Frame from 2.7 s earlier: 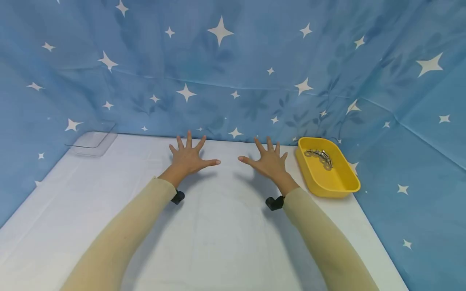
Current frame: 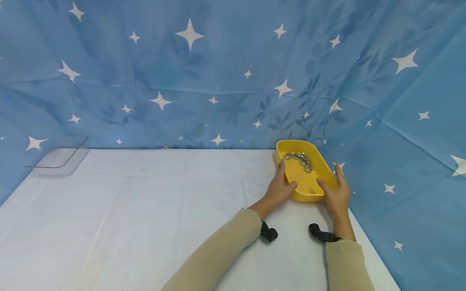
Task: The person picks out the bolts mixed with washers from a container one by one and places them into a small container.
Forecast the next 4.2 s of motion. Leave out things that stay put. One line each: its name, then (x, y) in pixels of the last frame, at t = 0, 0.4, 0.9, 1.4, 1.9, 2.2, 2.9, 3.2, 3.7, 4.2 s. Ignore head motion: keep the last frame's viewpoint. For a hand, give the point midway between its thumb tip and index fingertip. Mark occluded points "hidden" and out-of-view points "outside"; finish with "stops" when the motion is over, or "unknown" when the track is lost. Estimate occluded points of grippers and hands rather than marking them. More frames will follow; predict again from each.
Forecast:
yellow plastic tub: (305, 171) (300, 171) (290, 171) (278, 171) (263, 170) (253, 170) (229, 169) (219, 168) (206, 168) (206, 169)
left hand: (293, 170) (286, 170) (274, 170) (261, 170) (247, 170) (236, 170) (211, 169) (200, 168) (186, 168) (186, 169)
right hand: (332, 171) (329, 171) (316, 172) (301, 171) (286, 171) (275, 172) (251, 172) (241, 172) (227, 170) (229, 167)

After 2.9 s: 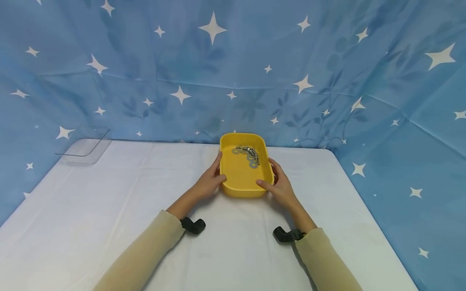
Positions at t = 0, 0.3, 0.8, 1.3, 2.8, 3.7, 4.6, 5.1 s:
yellow plastic tub: (245, 165) (236, 164) (223, 164) stops
left hand: (227, 164) (216, 163) (203, 163) (203, 163) (231, 148) (239, 158) (243, 157) (244, 156)
right hand: (267, 169) (257, 169) (243, 166) (245, 163) stops

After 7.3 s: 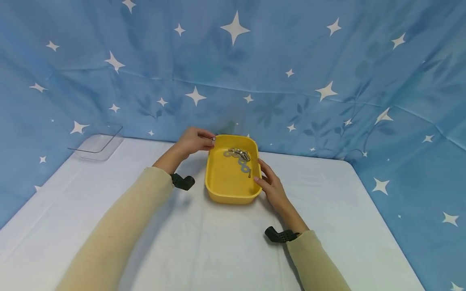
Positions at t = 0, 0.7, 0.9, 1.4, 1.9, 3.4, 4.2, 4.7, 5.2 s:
small clear plastic container: (98, 144) (98, 144) (98, 144) (98, 144) (98, 144) (110, 150) (126, 154) (126, 155) (134, 155)
silver metal bolt: (214, 138) (175, 140) (161, 134) (129, 129) (111, 133) (114, 144) (139, 150) (138, 147) (147, 149)
left hand: (217, 140) (178, 140) (164, 135) (133, 131) (112, 133) (115, 146) (141, 152) (141, 149) (150, 150)

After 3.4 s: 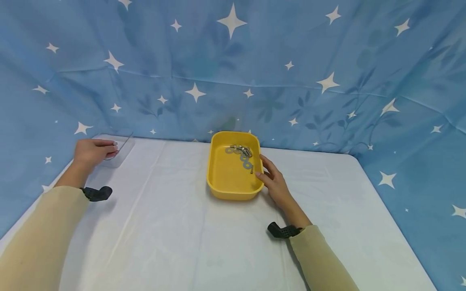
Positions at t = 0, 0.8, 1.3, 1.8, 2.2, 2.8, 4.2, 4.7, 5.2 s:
small clear plastic container: (111, 150) (127, 153) (127, 154) (135, 154) (143, 156) (151, 157) stops
silver metal bolt: (116, 144) (140, 150) (139, 146) (148, 148) (157, 151) (160, 149) hidden hidden hidden
left hand: (116, 145) (142, 151) (142, 148) (151, 149) (160, 151) (163, 151) (169, 151) (167, 150) (171, 139)

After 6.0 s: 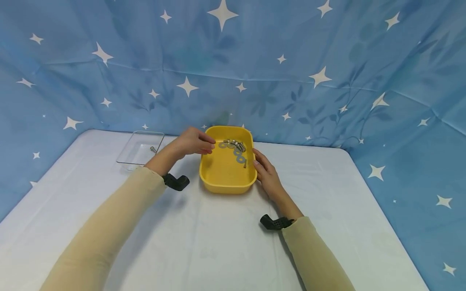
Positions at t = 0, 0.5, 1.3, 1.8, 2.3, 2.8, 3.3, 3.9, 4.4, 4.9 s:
silver metal bolt: (245, 164) (245, 164) (245, 164) (247, 164) (248, 164) (249, 164) (248, 161) (244, 154) (219, 137) (188, 129)
left hand: (218, 146) (237, 152) (246, 160) (250, 162) (252, 163) (253, 165) (252, 161) (249, 154) (223, 137) (192, 126)

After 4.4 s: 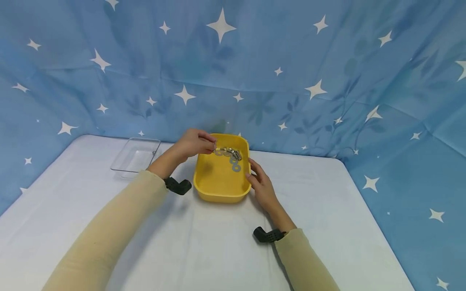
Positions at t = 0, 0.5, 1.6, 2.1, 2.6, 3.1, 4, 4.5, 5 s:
silver metal bolt: (216, 145) (184, 136) (149, 156) hidden hidden hidden hidden hidden hidden
left hand: (219, 145) (189, 134) (151, 152) (153, 155) (155, 153) (157, 152) (156, 153) (162, 137) (192, 136)

